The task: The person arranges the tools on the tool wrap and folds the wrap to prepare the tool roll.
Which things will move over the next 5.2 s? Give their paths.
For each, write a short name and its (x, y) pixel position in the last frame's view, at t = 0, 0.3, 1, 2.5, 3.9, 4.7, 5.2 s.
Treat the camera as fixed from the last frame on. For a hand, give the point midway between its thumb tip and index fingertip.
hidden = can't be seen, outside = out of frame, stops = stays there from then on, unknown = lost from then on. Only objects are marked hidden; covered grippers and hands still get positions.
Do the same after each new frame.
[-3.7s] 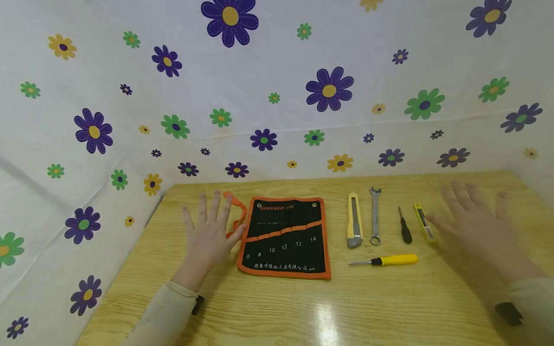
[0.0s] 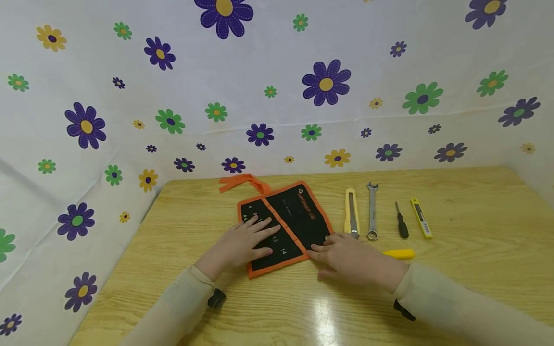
yellow and grey utility knife: (351, 214) (351, 214) (351, 214) (351, 214) (341, 208) (339, 207) (352, 201)
right hand: (312, 261) (308, 271) (307, 276) (315, 264) (344, 229) (342, 214) (360, 203)

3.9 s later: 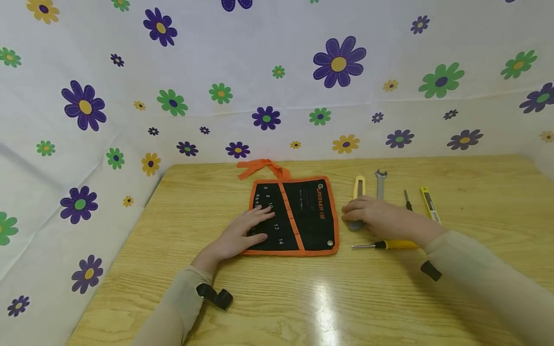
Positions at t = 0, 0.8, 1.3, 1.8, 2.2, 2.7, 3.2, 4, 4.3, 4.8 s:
yellow and grey utility knife: (357, 199) (364, 199) (373, 192) (377, 187) (371, 193) (347, 212) (337, 224) (328, 236) (321, 240) (312, 240)
right hand: (351, 218) (352, 204) (370, 193) (384, 181) (382, 185) (363, 199) (354, 210) (343, 231) (339, 234) (333, 237)

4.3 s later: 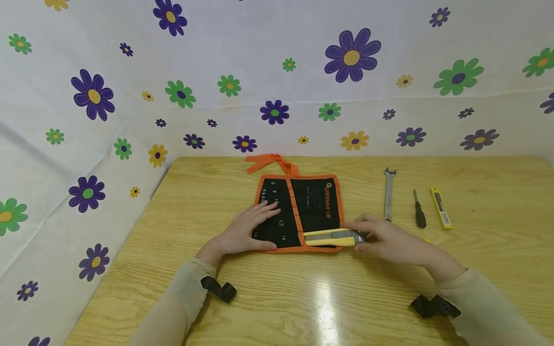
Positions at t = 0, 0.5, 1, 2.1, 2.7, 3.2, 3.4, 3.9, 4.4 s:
yellow and grey utility knife: (327, 237) (319, 237) (314, 238) stops
right hand: (346, 233) (340, 236) (332, 231) (317, 240) (319, 240) (352, 207) (367, 206) (380, 212) (384, 221)

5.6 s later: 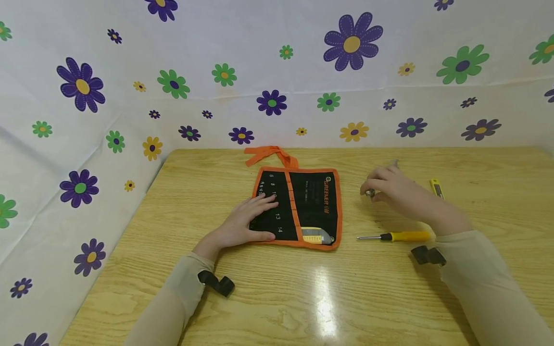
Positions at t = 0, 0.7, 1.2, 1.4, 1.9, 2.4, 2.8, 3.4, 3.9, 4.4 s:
silver combination wrench: (382, 180) (375, 170) (372, 171) (372, 174) (351, 186) (334, 194) (331, 197) (333, 198) (333, 201) (331, 203)
right hand: (365, 196) (374, 170) (387, 157) (388, 155) (375, 161) (363, 169) (358, 168) (358, 176) (355, 182) (352, 189)

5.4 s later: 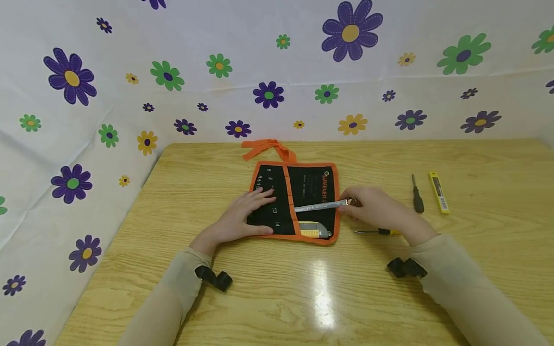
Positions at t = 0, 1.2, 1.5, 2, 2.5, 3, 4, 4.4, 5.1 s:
silver combination wrench: (319, 206) (312, 211) (309, 211) stops
yellow-handled screwdriver: (390, 232) (390, 232) (390, 232) (390, 232) (390, 232) (390, 232) (389, 231) (367, 213) (342, 194)
right hand: (339, 206) (333, 212) (330, 210) (326, 214) (327, 214) (337, 218) (366, 232) (347, 213) (344, 181)

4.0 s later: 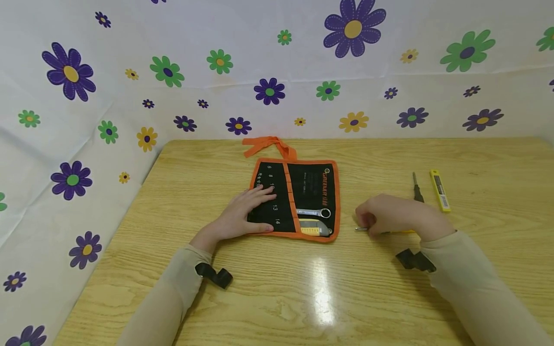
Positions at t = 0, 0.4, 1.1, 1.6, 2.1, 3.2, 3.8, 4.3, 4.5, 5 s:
yellow-handled screwdriver: (390, 230) (369, 211) (341, 190) (326, 184) (321, 188) (316, 180) (313, 184) (322, 190) (325, 190) (314, 194)
right hand: (366, 230) (348, 212) (346, 179) (343, 177) (339, 184) (317, 171) (315, 188) (329, 192) (331, 192) (320, 196)

